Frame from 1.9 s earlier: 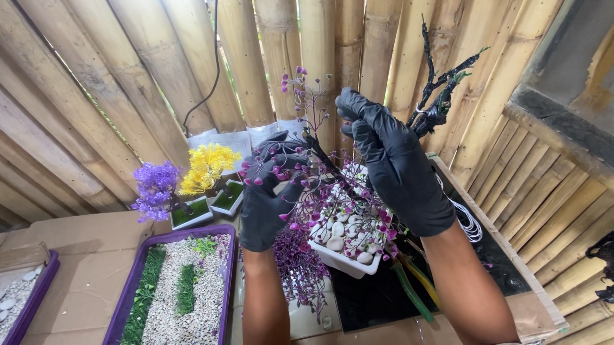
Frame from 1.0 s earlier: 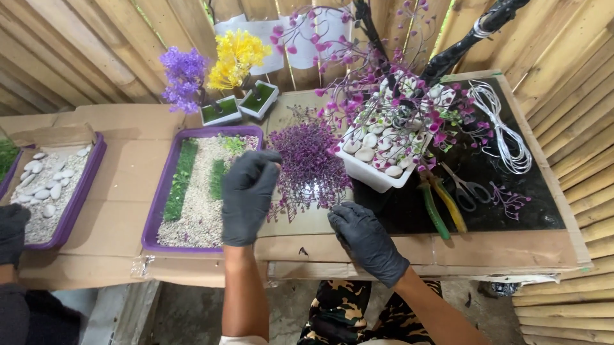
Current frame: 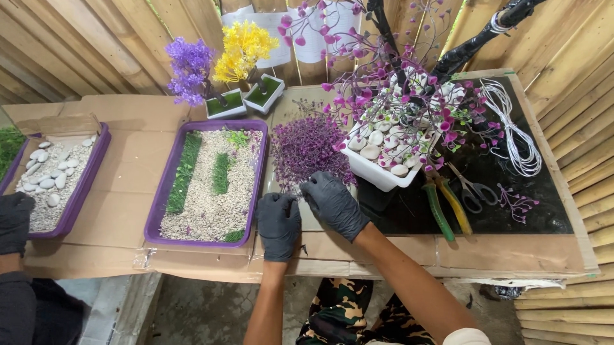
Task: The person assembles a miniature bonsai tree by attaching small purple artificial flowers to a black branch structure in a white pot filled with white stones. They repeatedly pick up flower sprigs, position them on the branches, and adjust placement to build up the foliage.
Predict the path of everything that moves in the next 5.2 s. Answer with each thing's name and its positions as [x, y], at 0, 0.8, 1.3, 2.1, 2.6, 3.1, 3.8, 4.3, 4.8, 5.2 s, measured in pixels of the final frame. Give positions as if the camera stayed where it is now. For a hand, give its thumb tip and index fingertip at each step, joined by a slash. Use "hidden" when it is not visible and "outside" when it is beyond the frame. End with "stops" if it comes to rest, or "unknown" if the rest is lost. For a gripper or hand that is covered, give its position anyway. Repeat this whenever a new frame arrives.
left hand: [295, 202]/[295, 200] [292, 200]/[293, 202] [289, 202]/[291, 199] [290, 175]/[282, 165] [284, 166]/[282, 167] [264, 177]/[262, 183] [271, 183]/[270, 187] [265, 188]/[263, 194] [262, 185]/[261, 190] [257, 178]/[254, 177]
right hand: [307, 199]/[306, 191] [304, 200]/[305, 191] [318, 179]/[320, 175] [335, 196]/[323, 193] [298, 176]/[296, 154] [300, 177]/[300, 153] [286, 173]/[295, 177] [289, 171]/[298, 177] [288, 172]/[292, 179] [288, 179]/[290, 179]

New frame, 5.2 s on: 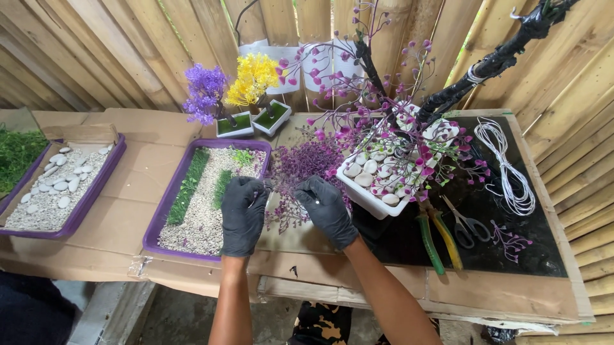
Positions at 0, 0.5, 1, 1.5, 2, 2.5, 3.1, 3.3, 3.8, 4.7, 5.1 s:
purple flower sprig: [280, 196] [290, 205] [282, 214] [238, 188] [198, 57] outside outside outside outside outside outside
left hand: [266, 189]/[263, 187] [290, 198]/[289, 205] [279, 199]/[282, 208] [239, 178]/[247, 186] [231, 48]/[225, 31] [329, 11]/[306, 19] [337, 0]/outside outside/[340, 1] outside/[340, 9] stops
right hand: [296, 192]/[298, 192] [292, 199]/[288, 196] [284, 207]/[287, 208] [289, 201]/[288, 190] [294, 204]/[287, 195] [291, 201]/[287, 195] [282, 213]/[284, 199] [282, 213]/[284, 200] [284, 208]/[283, 198] stops

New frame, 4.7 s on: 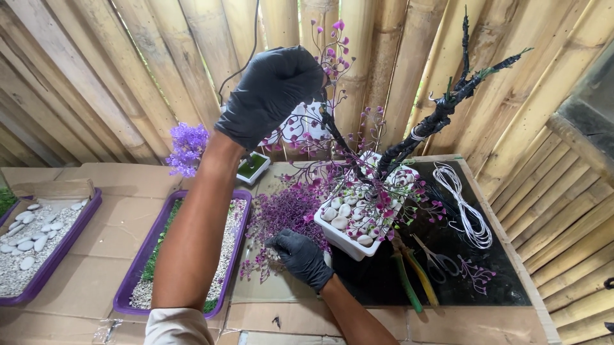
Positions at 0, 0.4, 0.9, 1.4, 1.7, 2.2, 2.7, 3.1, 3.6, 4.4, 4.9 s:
purple flower sprig: [331, 58] [332, 59] [365, 59] [364, 71] [362, 81] [363, 90] [361, 93] [362, 92] [361, 94] [366, 91] [363, 83]
left hand: [316, 75]/[316, 85] [314, 75]/[317, 87] [317, 73]/[322, 82] [320, 71]/[328, 77] [317, 79]/[332, 82] [315, 77]/[324, 89] [327, 87]/[329, 89] [326, 86]/[332, 92] [326, 92]/[330, 93] [327, 96]/[330, 94] [321, 89]/[323, 84]

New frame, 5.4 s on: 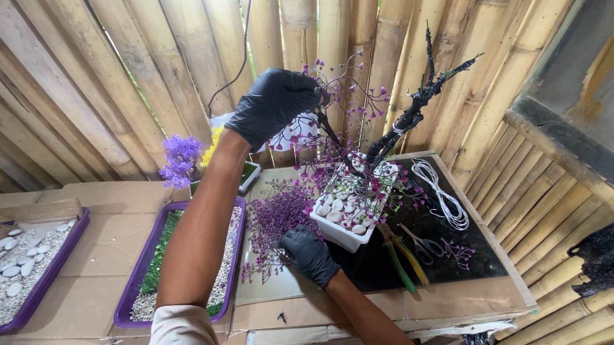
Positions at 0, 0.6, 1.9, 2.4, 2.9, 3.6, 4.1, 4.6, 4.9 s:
purple flower sprig: [353, 88] [324, 47] [297, 62] [315, 88] [314, 91] [307, 107] [311, 89] [312, 94] [314, 101]
left hand: [322, 92]/[320, 89] [300, 72]/[299, 68] [291, 89]/[296, 91] [315, 133]/[319, 128] [352, 149]/[349, 140] [345, 157]/[344, 146] [336, 146]/[343, 127] [344, 149]/[342, 130] [334, 154]/[342, 131]
right hand: [284, 250]/[283, 248] [294, 261]/[293, 255] [323, 77]/[332, 73] [348, 98]/[349, 104] [350, 99]/[349, 104] [349, 109]/[343, 110] [350, 117]/[341, 115] [356, 120]/[343, 115] [349, 117]/[346, 118]

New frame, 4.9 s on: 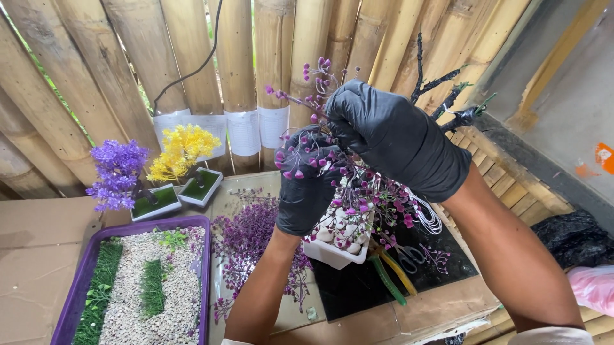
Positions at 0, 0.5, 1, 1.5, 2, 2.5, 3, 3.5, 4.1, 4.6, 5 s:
purple flower sprig: [296, 99] [289, 111] [290, 133] [298, 112] [291, 131] [292, 132] [291, 125] [292, 129] [295, 139] [297, 114] [313, 93]
left hand: [307, 158]/[312, 132] [320, 150]/[327, 135] [342, 156]/[347, 147] [345, 162]/[350, 145] [315, 153]/[312, 147] [321, 154]/[319, 147] [324, 153]/[319, 136] [323, 153]/[321, 138] [329, 156]/[324, 139] [342, 164]/[339, 143] [343, 162]/[343, 143]
right hand: [337, 119]/[333, 120] [338, 127]/[334, 111] [339, 123]/[335, 115] [343, 121]/[341, 123] [345, 123]/[341, 122] [338, 125]/[332, 115] [339, 123]/[338, 115] [337, 128]/[341, 98] [340, 128]/[340, 117] [347, 127]/[346, 127] [353, 129]/[349, 132]

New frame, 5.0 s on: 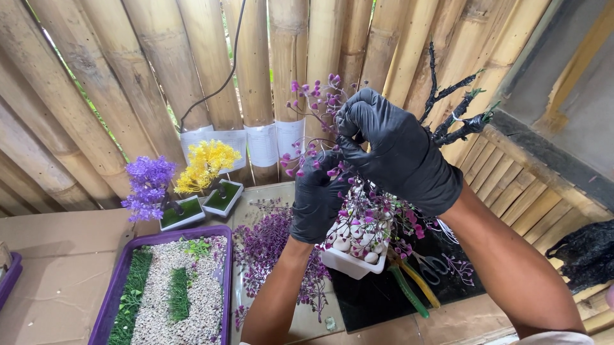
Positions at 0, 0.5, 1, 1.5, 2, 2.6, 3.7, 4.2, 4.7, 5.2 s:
purple flower sprig: [315, 102] [313, 112] [311, 127] [306, 125] [311, 124] [301, 178] stops
left hand: [349, 167]/[347, 149] [336, 166]/[342, 150] [328, 164]/[342, 149] [324, 172]/[337, 153] [348, 171]/[343, 148] [320, 170]/[323, 160] [233, 179]/[233, 171] [223, 172]/[224, 181] [196, 175]/[192, 171] [196, 176]/[185, 169]
right hand: [352, 134]/[348, 137] [353, 132]/[351, 132] [355, 127]/[346, 131] [353, 128]/[347, 128] [351, 128]/[350, 126] [417, 199]/[426, 185] [290, 287]/[293, 289] [299, 282]/[300, 276] [287, 308]/[286, 311] [298, 272]/[287, 256]

